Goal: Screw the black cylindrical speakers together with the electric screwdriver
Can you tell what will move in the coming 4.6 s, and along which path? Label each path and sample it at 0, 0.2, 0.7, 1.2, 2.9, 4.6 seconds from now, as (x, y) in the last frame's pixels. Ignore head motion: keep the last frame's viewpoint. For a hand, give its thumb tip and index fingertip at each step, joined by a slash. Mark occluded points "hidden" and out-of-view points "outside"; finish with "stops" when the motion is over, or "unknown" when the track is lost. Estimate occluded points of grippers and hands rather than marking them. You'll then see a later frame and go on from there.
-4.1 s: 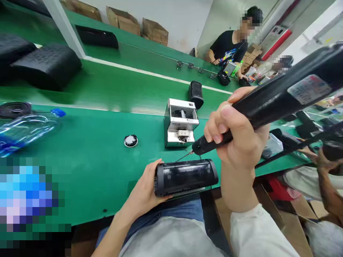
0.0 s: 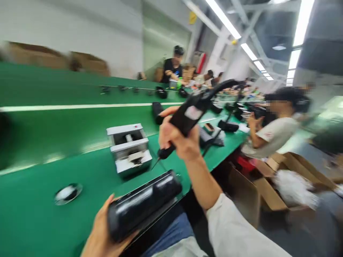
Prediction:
black electric screwdriver: (186, 118) (158, 110) (140, 111) (148, 113) (181, 135) outside
left hand: (134, 223)/(116, 197) (131, 230)/(111, 200) (132, 231)/(113, 200) (132, 231)/(113, 200) (129, 226)/(114, 200) (141, 233)/(113, 198)
right hand: (153, 130)/(159, 119) (130, 113)/(142, 116) (117, 116)/(128, 118) (124, 118)/(135, 119) (164, 144)/(170, 137) unknown

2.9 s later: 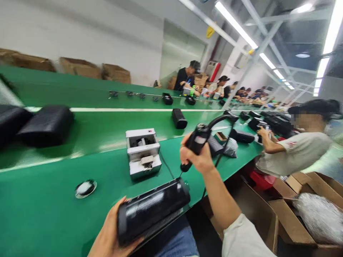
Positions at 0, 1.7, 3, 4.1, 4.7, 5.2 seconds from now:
black electric screwdriver: (196, 144) outside (134, 222) (162, 124) (187, 233) (172, 168)
black cylindrical speaker: (153, 210) (155, 210) (146, 215) (159, 206) (159, 208) (159, 210)
left hand: (136, 228)/(126, 199) (147, 238)/(125, 197) (146, 242)/(121, 197) (142, 234)/(120, 196) (144, 235)/(120, 197) (151, 245)/(125, 196)

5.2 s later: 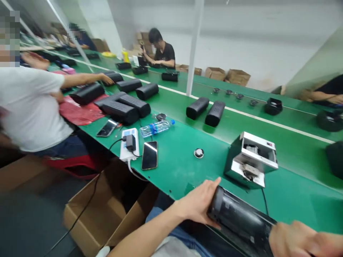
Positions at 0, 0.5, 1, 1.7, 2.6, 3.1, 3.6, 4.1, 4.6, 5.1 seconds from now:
left hand: (220, 235)/(222, 177) (220, 229)/(223, 179) (216, 218)/(223, 177) (217, 216)/(223, 177) (219, 215)/(221, 176) unknown

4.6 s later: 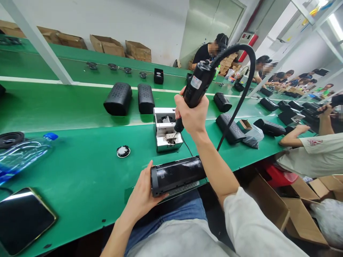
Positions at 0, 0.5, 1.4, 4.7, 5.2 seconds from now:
black electric screwdriver: (195, 89) (245, 101) (201, 95) hidden hidden
black cylindrical speaker: (178, 176) (179, 174) (178, 175) (124, 94) (122, 103)
black cylindrical speaker: (118, 99) (118, 99) (118, 99) (118, 99) (144, 101)
left hand: (164, 189)/(152, 161) (165, 189)/(152, 161) (165, 190)/(152, 161) (123, 98)/(109, 91) (150, 97)/(147, 99)
right hand: (174, 94)/(180, 96) (209, 102)/(217, 105) (177, 96)/(186, 102) unknown

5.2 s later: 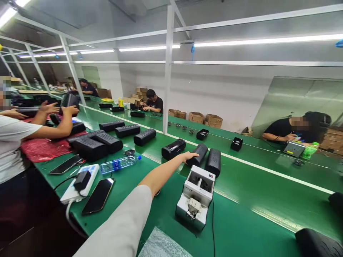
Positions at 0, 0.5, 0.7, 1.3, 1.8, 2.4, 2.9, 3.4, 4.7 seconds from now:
black electric screwdriver: hidden outside outside outside outside outside (214, 173) (203, 177) (168, 188)
black cylindrical speaker: (197, 155) (168, 160) (171, 223) (189, 247) outside outside outside outside outside
left hand: (199, 155)/(197, 155) (149, 195)/(153, 162) outside/(162, 217) outside/(181, 238) outside/(181, 238) outside/(162, 230) outside/(164, 221) outside/(165, 223) outside/(164, 230)

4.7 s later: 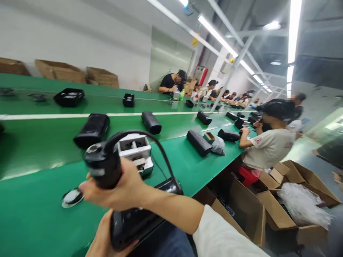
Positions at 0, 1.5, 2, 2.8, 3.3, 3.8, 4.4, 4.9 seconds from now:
black electric screwdriver: (106, 170) (147, 134) (145, 130) (154, 125) (151, 122) (139, 136) (136, 162) (132, 163)
black cylindrical speaker: (145, 214) (154, 208) (153, 208) (153, 208) (152, 209) (153, 207) (147, 210) (148, 209)
left hand: (131, 229)/(120, 207) (135, 238)/(122, 201) (134, 239)/(123, 203) (133, 240)/(123, 203) (135, 238)/(123, 201) stops
right hand: (40, 206)/(92, 181) (125, 141)/(136, 136) (127, 134)/(134, 130) (134, 129)/(139, 129) (133, 127)/(139, 127) (118, 141)/(132, 136) (117, 179)/(122, 168) (116, 176)/(120, 171)

